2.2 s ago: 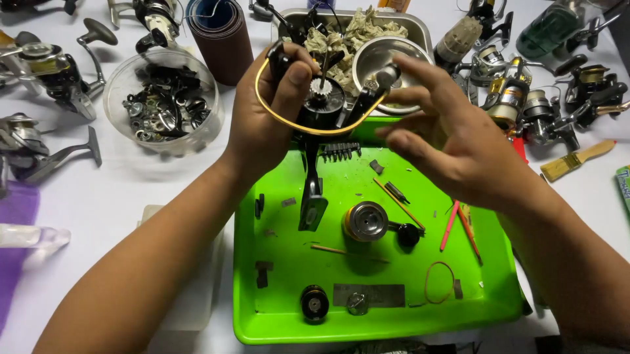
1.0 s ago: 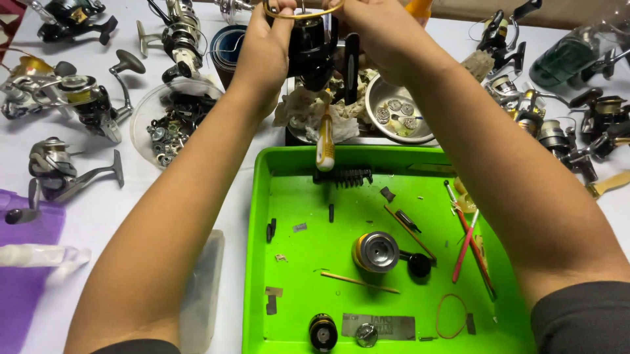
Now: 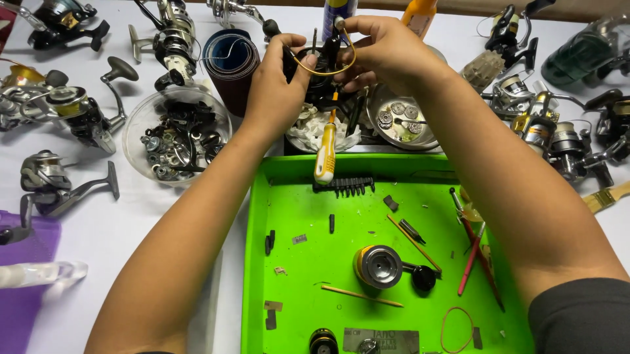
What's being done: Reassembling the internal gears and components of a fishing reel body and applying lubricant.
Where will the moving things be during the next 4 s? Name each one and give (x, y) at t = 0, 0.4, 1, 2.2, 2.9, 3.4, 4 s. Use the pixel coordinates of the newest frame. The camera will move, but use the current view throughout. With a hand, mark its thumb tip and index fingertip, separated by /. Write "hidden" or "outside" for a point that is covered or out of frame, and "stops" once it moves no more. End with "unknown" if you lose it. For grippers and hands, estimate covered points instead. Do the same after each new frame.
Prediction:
thin blue-handled brush: (413, 122) (413, 122) (413, 122) (470, 93) (509, 94) (477, 101) (454, 107)
small round metal bearing: (414, 128) (414, 128) (414, 128) (414, 128) (418, 100) (421, 76) (420, 92)
left hand: (312, 56)/(303, 46) (315, 70)/(299, 46) (291, 108)/(292, 83) (402, 103)/(410, 108) (419, 110)/(420, 112) (421, 82)/(435, 84) (415, 101)/(437, 85)
right hand: (338, 61)/(329, 38) (351, 35)/(336, 39) (390, 48)/(393, 33) (437, 108)/(434, 101) (470, 100)/(470, 96) (438, 116)/(435, 105) (429, 117)/(427, 109)

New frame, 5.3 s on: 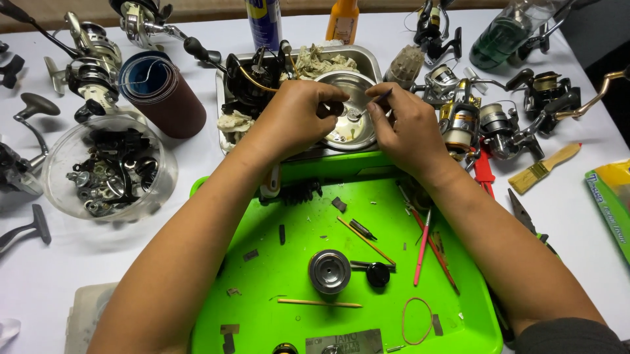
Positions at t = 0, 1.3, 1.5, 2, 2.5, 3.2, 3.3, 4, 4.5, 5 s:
thin blue-handled brush: (377, 99) (380, 111) (383, 109) (381, 113) (381, 105) (382, 112) (380, 110) (378, 105) (380, 115) (383, 116)
right hand: (372, 102)/(367, 95) (359, 111)/(357, 108) (362, 105)/(360, 104) (361, 111)/(360, 110) (368, 103)/(367, 102) (368, 110)/(364, 109) (363, 108)/(360, 108) (370, 108)/(367, 105) (362, 114)/(361, 111) (365, 116)/(364, 114)

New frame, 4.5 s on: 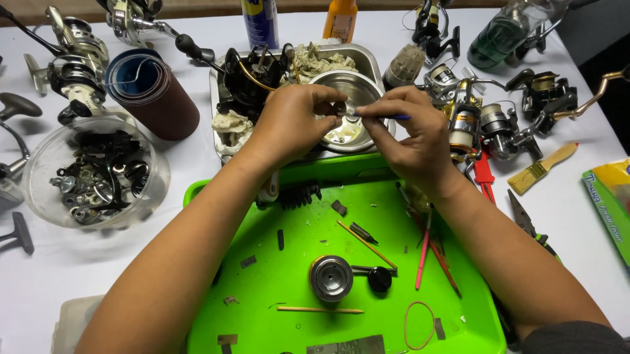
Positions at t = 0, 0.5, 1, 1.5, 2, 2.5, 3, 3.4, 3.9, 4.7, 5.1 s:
right hand: (363, 115)/(363, 113) (366, 117)/(366, 116) (367, 115)/(365, 115) (369, 111)/(368, 110) (363, 116)/(359, 113) (357, 118)/(357, 116) (371, 121)/(367, 117) (375, 109)/(372, 105) (356, 121)/(353, 118) (362, 115)/(359, 114) (366, 116)/(363, 114)

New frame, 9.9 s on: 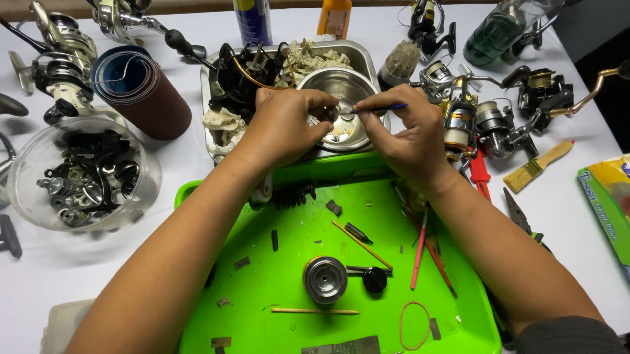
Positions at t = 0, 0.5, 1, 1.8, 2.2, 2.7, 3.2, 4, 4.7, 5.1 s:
thin blue-handled brush: (378, 109) (375, 114) (371, 117) (371, 121) (373, 114) (374, 115) (373, 118) (372, 118) (373, 119) (377, 110)
right hand: (361, 108)/(358, 107) (360, 114)/(356, 113) (355, 118)/(351, 117) (354, 123)/(347, 122) (361, 113)/(354, 111) (360, 116)/(353, 113) (359, 118)/(353, 116) (363, 119)/(358, 115) (357, 119)/(351, 119) (364, 110)/(357, 110)

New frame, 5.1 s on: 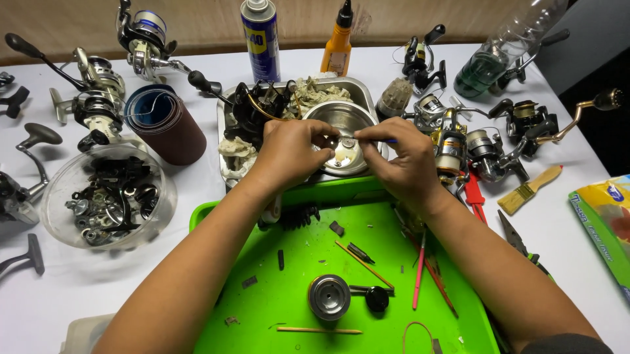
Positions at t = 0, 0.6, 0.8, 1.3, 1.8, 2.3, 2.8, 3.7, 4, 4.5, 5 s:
left hand: (330, 153)/(336, 131) (331, 154)/(336, 132) (332, 154)/(337, 131) (331, 152)/(336, 129) (331, 152)/(336, 129) (332, 152)/(337, 130) (331, 153)/(336, 130) (332, 154)/(338, 131) (334, 146)/(343, 134) (333, 149)/(341, 125) (332, 151)/(338, 108)
right hand: (362, 138)/(356, 138) (358, 148)/(353, 149) (363, 145)/(357, 144) (360, 148)/(355, 146) (359, 150)/(355, 151) (358, 147)/(355, 145) (359, 145)/(354, 144) (360, 139)/(357, 138) (363, 140)/(358, 139) (359, 151)/(354, 146) (357, 142)/(354, 137)

